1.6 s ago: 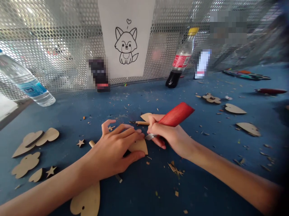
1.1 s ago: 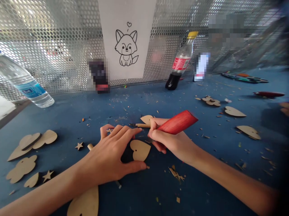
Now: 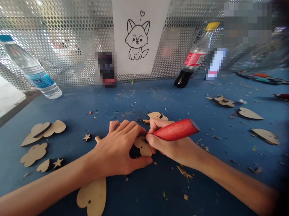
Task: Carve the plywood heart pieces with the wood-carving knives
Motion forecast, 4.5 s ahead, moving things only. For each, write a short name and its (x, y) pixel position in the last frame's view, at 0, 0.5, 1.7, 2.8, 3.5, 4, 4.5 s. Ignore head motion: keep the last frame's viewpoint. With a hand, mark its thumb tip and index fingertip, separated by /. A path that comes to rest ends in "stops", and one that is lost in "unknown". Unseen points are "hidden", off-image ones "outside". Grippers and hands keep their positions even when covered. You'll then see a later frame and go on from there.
red-handled carving knife: (172, 132) (172, 132) (172, 134) (176, 139) (180, 142) (180, 143) (182, 145)
left hand: (150, 160)/(144, 141) (150, 160)/(142, 144) (148, 156)/(136, 146) (154, 158)/(137, 149) (152, 154)/(141, 148) (153, 156)/(145, 146) (153, 157)/(147, 145)
right hand: (147, 137)/(157, 140) (146, 138)/(157, 141) (147, 140)/(159, 144) (150, 141)/(161, 147) (151, 142)/(163, 149) (151, 143)/(165, 148) (152, 144)/(167, 150)

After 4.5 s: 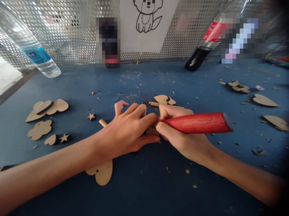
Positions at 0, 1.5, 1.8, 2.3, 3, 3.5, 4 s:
red-handled carving knife: (192, 123) (195, 122) (195, 122) (200, 124) (203, 122) (205, 117) (197, 116)
left hand: (157, 135)/(151, 125) (157, 135)/(151, 126) (159, 138)/(154, 129) (159, 136)/(152, 133) (158, 134)/(153, 134) (157, 134)/(155, 133) (161, 138)/(151, 134)
right hand: (158, 123)/(174, 128) (160, 122)/(175, 129) (160, 123)/(176, 130) (160, 123)/(177, 130) (161, 123)/(180, 131) (162, 124)/(184, 130) (163, 124)/(181, 130)

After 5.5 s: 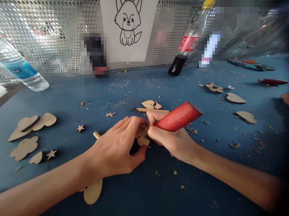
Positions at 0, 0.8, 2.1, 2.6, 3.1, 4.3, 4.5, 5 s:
red-handled carving knife: (175, 119) (172, 121) (183, 113) (178, 120) (176, 122) (174, 116) (173, 118) (174, 119)
plywood heart with a hole: (143, 138) (142, 139) (142, 139) (140, 141) (139, 141) stops
left hand: (140, 144)/(147, 134) (142, 145)/(144, 138) (133, 149)/(150, 127) (140, 146)/(145, 131) (142, 145)/(142, 138) (142, 145)/(139, 141) stops
right hand: (150, 129)/(164, 134) (147, 130)/(159, 134) (154, 126)/(167, 128) (148, 128)/(165, 131) (147, 131)/(161, 133) (147, 127)/(162, 130) (148, 128)/(162, 133) (147, 129)/(160, 134)

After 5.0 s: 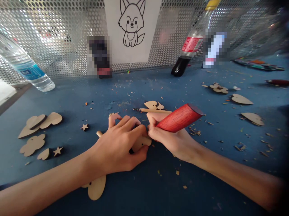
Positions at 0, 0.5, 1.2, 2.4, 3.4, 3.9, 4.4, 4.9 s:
red-handled carving knife: (177, 119) (169, 114) (249, 87) (184, 100) stops
plywood heart with a hole: (141, 143) (142, 142) (141, 142) (148, 138) (145, 138) (145, 139) stops
pale wooden-handled carving chisel: (100, 134) (100, 134) (100, 134) (133, 136) (160, 114) (159, 116) stops
left hand: (143, 144)/(141, 141) (143, 143)/(144, 140) (142, 144)/(143, 139) (108, 119)/(126, 129) (143, 147)/(138, 136) (140, 150)/(135, 141) (137, 150)/(135, 140) (140, 152)/(137, 138)
right hand: (150, 129)/(163, 134) (147, 128)/(163, 128) (185, 89)/(202, 98) (156, 111)/(150, 111) (154, 120)/(154, 123) (153, 122)/(152, 124) (151, 124)/(153, 128) (149, 126)/(152, 130)

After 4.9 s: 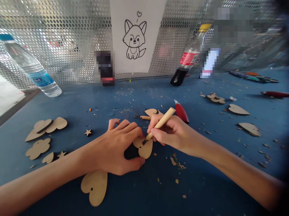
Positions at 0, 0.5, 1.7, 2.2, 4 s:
left hand: (141, 158)/(139, 145) (131, 133)/(139, 144) (126, 135)/(138, 149) (127, 137)/(136, 149) (127, 140)/(137, 151)
right hand: (150, 133)/(152, 137) (148, 128)/(147, 128) (146, 124)/(149, 136) (154, 118)/(153, 118) (149, 131)/(157, 126)

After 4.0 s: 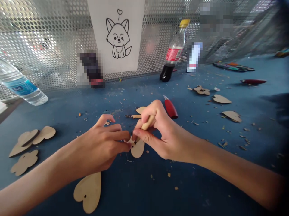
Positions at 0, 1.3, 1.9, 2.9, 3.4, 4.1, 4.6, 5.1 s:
plywood heart with a hole: (137, 147) (134, 145) (138, 156) stops
pale wooden-handled carving chisel: (145, 125) (136, 139) hidden hidden hidden hidden hidden hidden
left hand: (118, 143)/(129, 151) (132, 149)/(125, 141) (139, 164)/(129, 149) (138, 163)/(131, 149) (139, 169)/(133, 149) stops
right hand: (138, 131)/(144, 125) (144, 132)/(151, 136) (151, 144)/(156, 157) (162, 151)/(168, 158) (151, 143)/(158, 158) (158, 144)/(161, 154) (146, 147)/(143, 160) (149, 144)/(146, 159)

